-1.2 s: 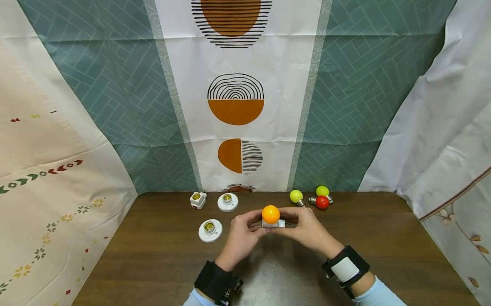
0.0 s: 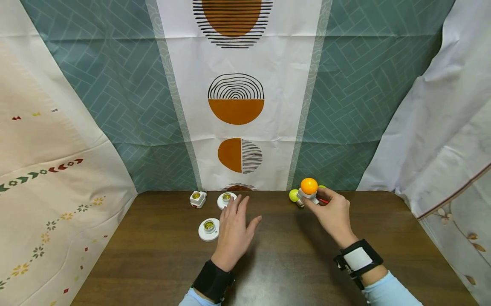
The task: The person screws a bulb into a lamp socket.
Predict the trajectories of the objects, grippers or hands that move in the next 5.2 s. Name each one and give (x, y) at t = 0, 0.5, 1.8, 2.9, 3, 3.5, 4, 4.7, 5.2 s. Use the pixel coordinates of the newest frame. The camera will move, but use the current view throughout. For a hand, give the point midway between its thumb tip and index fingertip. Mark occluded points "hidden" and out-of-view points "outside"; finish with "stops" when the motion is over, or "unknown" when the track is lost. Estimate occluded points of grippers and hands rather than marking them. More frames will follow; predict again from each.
orange bulb in white plug socket: (308, 190) (332, 186) (362, 194) (365, 195) stops
left hand: (252, 207) (253, 216) (253, 219) (253, 218) (253, 219) (253, 222) (237, 217) (213, 223) (213, 232)
right hand: (306, 195) (332, 192) (362, 201) (363, 188) (355, 186) (312, 204) (299, 212) (295, 216) (297, 216)

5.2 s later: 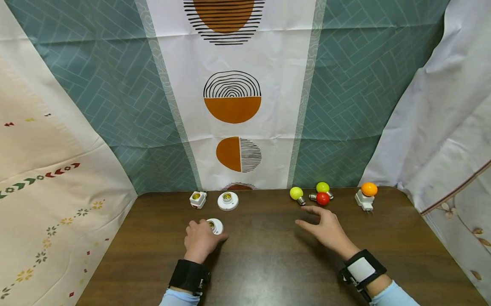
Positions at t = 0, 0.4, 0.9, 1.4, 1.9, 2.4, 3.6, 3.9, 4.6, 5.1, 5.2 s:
round white lamp socket: (213, 227) (220, 227) (235, 220) (252, 222) (259, 224) (260, 223) (262, 224) (264, 223) (269, 224) stops
red bulb: (322, 198) (322, 198) (322, 198) (322, 198) (322, 198) (320, 202) (312, 204) (303, 199) (282, 208) (278, 214) (278, 214)
left hand: (213, 232) (218, 233) (234, 224) (251, 221) (260, 224) (260, 224) (264, 224) (265, 223) (269, 223) stops
right hand: (298, 215) (299, 216) (301, 215) (310, 205) (314, 201) (315, 204) (310, 204) (297, 199) (280, 211) (275, 216) (274, 216)

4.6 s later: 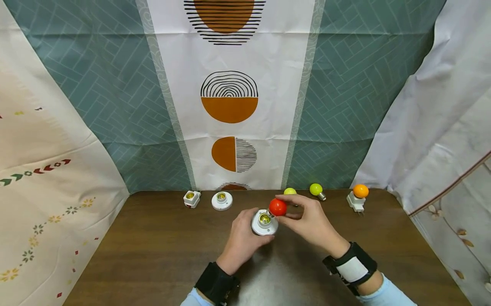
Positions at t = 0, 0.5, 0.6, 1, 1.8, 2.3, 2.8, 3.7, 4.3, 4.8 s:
red bulb: (278, 207) (274, 213) (273, 213) (271, 215) stops
right hand: (275, 210) (270, 215) (270, 216) (267, 217) (266, 213) stops

